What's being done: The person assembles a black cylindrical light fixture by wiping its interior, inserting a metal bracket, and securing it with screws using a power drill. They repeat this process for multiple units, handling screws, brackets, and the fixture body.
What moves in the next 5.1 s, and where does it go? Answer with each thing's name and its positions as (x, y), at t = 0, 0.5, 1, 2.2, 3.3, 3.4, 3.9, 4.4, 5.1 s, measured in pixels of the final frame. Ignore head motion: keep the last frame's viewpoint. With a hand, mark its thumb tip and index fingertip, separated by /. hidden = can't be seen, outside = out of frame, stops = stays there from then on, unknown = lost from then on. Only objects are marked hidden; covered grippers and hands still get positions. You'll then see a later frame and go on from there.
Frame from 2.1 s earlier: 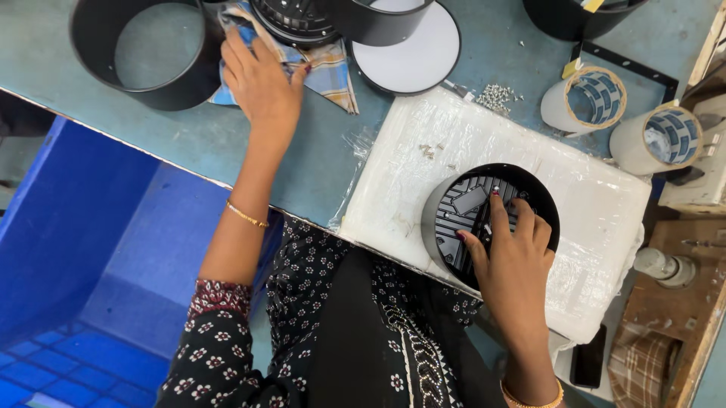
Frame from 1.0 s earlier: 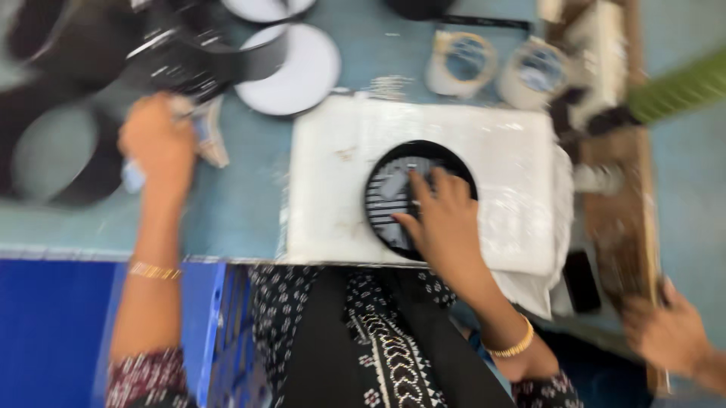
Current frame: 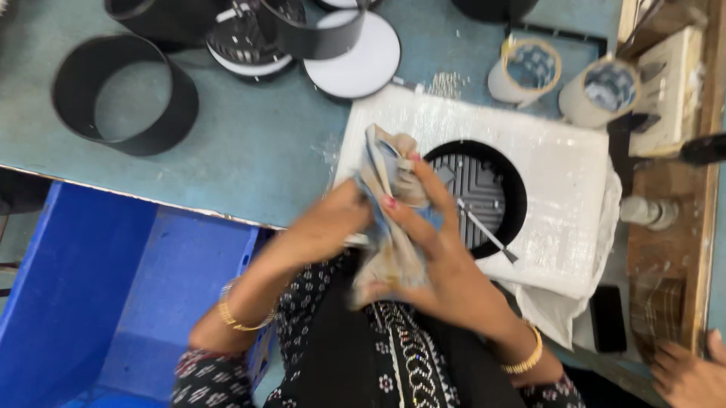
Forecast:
blue and beige checked cloth: (391, 215) (461, 189) (446, 198) (454, 187) (483, 195) (476, 197) (491, 192) (479, 205) (431, 212)
left hand: (383, 201)/(394, 176) (425, 161)/(437, 142) (426, 163)/(437, 146) (426, 168)/(434, 149) (419, 179)/(432, 157) (419, 180)/(432, 156) (420, 177)/(432, 156) (417, 182)/(431, 156) (421, 175)/(431, 152)
right hand: (388, 256)/(400, 189) (453, 203)/(462, 179) (434, 215)/(434, 184) (456, 210)/(454, 193) (480, 212)/(500, 199) (474, 209)/(489, 196) (491, 225)/(493, 197) (484, 232)/(491, 220) (424, 239)/(417, 218)

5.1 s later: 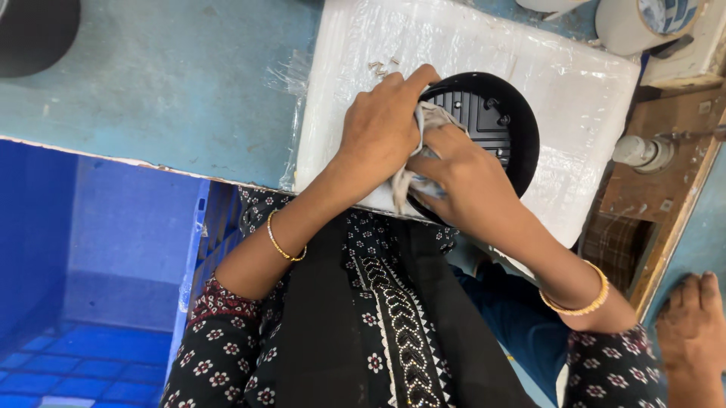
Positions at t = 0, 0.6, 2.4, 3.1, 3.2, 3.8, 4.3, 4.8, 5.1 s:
blue and beige checked cloth: (425, 153) (445, 150) (184, 68) stops
black cylindrical fixture body: (467, 147) (465, 148) (480, 168) (471, 151) stops
black U-shaped metal bracket: hidden hidden hidden (541, 140) (519, 141) (487, 143) stops
left hand: (418, 107)/(433, 78) (430, 102)/(432, 70) (315, 114)/(382, 62) (427, 111)/(446, 65) (418, 111)/(442, 70) (475, 76)/(507, 51) (484, 64)/(495, 55) (481, 69)/(493, 59) (474, 71)/(489, 60)
right hand: (418, 190)/(411, 166) (468, 177)/(460, 141) (673, 28)/outside (500, 236)/(499, 225) (494, 235)/(493, 225) (462, 222)/(458, 212) (469, 223)/(463, 207) (480, 217)/(476, 209) (485, 217)/(501, 181)

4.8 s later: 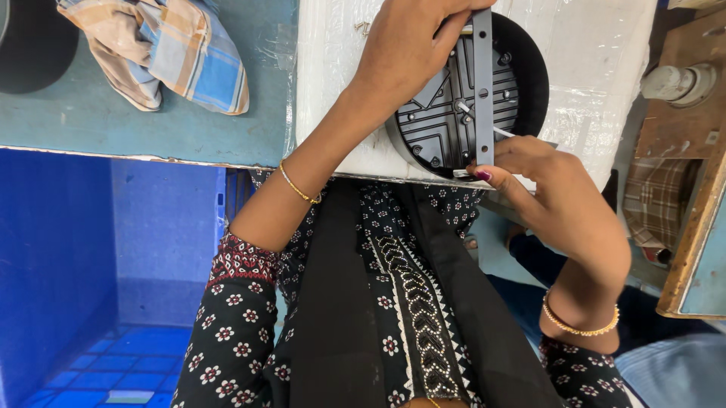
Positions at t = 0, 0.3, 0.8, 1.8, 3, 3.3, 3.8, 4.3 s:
black cylindrical fixture body: (467, 97) (467, 97) (467, 99) (468, 102) (473, 115) (468, 95) (465, 94) (481, 94)
black U-shaped metal bracket: (483, 91) (482, 91) (481, 100) (486, 96) (487, 136) (482, 72) (476, 66) (484, 80)
left hand: (471, 11)/outside (465, 15)/(480, 1) (489, 23)/(464, 38) unknown
right hand: (487, 173)/(483, 166) (493, 172)/(506, 131) (482, 176)/(493, 121) outside (471, 55)/(469, 11) (448, 164)/(448, 125) (439, 139)/(462, 97) (487, 207)/(541, 152)

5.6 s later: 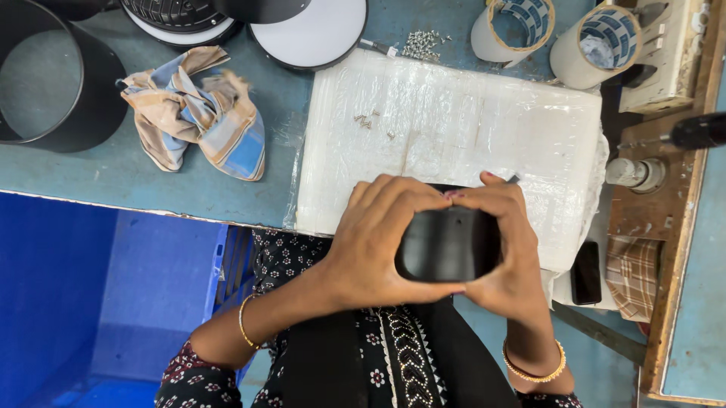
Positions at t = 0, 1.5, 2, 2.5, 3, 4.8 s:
black cylindrical fixture body: (448, 236) (425, 248) (435, 199) (446, 213) (434, 213) (446, 204)
black U-shaped metal bracket: hidden (448, 234) (434, 194) (430, 214) (435, 213) outside
left hand: (456, 287)/(444, 200) (455, 229)/(431, 239) (482, 255)/(470, 249) (478, 260)/(468, 254) (467, 237)/(464, 238) outside
right hand: (429, 267)/(461, 202) (438, 277)/(486, 230) (461, 235)/(497, 228) (522, 246)/(523, 222) (488, 258)/(483, 242) outside

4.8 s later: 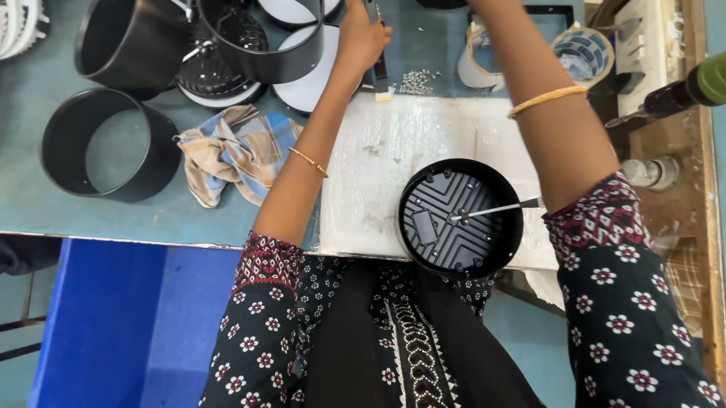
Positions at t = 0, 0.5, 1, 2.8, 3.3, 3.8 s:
black cylindrical fixture body: (459, 219) (459, 219) (444, 199) hidden (451, 186) (456, 187)
black U-shaped metal bracket: (378, 51) (385, 73) stops
black U-shaped metal bracket: hidden hidden (475, 201) (468, 182) stops
left hand: (381, 17)/outside (409, 168)/(397, 137) (409, 160)/(416, 155) unknown
right hand: outside/(526, 2) (635, 136)/(626, 144) (509, 274)/(515, 278) (484, 244)/(489, 249) (481, 255)/(493, 252) (485, 254)/(482, 251)

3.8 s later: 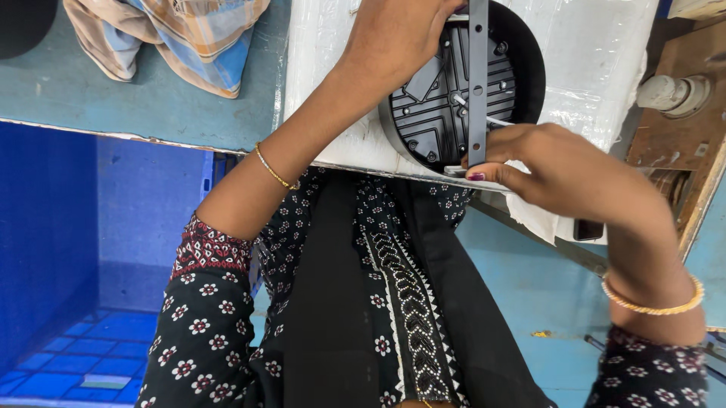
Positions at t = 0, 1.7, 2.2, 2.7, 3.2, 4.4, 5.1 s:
black cylindrical fixture body: (462, 88) (481, 104) (477, 117) (433, 164) (452, 159) (459, 182) (456, 178)
black U-shaped metal bracket: (478, 84) (480, 115) (475, 111) (426, 116) hidden hidden hidden
left hand: outside (506, 73)/(484, 51) (454, 178)/(456, 169) (422, 158)/(415, 142) (450, 231)/(456, 106) (464, 244)/(462, 145) (471, 238)/(468, 131)
right hand: (482, 177)/(477, 172) (479, 191)/(512, 137) (472, 185)/(490, 136) (432, 181)/(451, 119) (441, 186)/(469, 112) (448, 50)/(435, 24) (532, 40)/(536, 23)

